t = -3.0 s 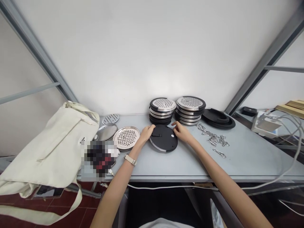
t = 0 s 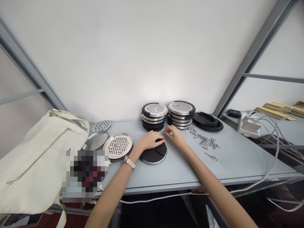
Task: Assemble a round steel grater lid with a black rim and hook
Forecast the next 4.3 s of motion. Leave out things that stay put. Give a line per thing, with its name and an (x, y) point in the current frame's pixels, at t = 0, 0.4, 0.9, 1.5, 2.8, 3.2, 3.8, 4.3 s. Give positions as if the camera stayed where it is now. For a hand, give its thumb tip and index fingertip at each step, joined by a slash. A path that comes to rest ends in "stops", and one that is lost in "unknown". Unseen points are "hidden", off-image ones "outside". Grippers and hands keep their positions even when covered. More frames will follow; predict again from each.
small metal hook: (164, 132) (164, 134) (161, 137) (160, 141) (162, 139) (163, 138) (164, 138) (167, 144)
left hand: (164, 141)/(163, 141) (159, 137)/(159, 138) (157, 135)/(157, 136) (156, 134)/(156, 137) (155, 135)/(155, 137) (161, 145)/(158, 144) stops
right hand: (165, 132)/(166, 133) (165, 134)/(167, 135) (160, 136)/(163, 138) (159, 143)/(164, 145) (160, 139)/(164, 143) (161, 139)/(164, 141) (163, 138)/(165, 140) (165, 140)/(167, 143)

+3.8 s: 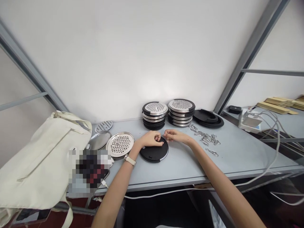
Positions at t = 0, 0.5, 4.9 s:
small metal hook: (164, 136) (167, 141) (167, 140)
right hand: (163, 135)/(166, 138) (166, 138)/(168, 141) (167, 139)/(171, 145)

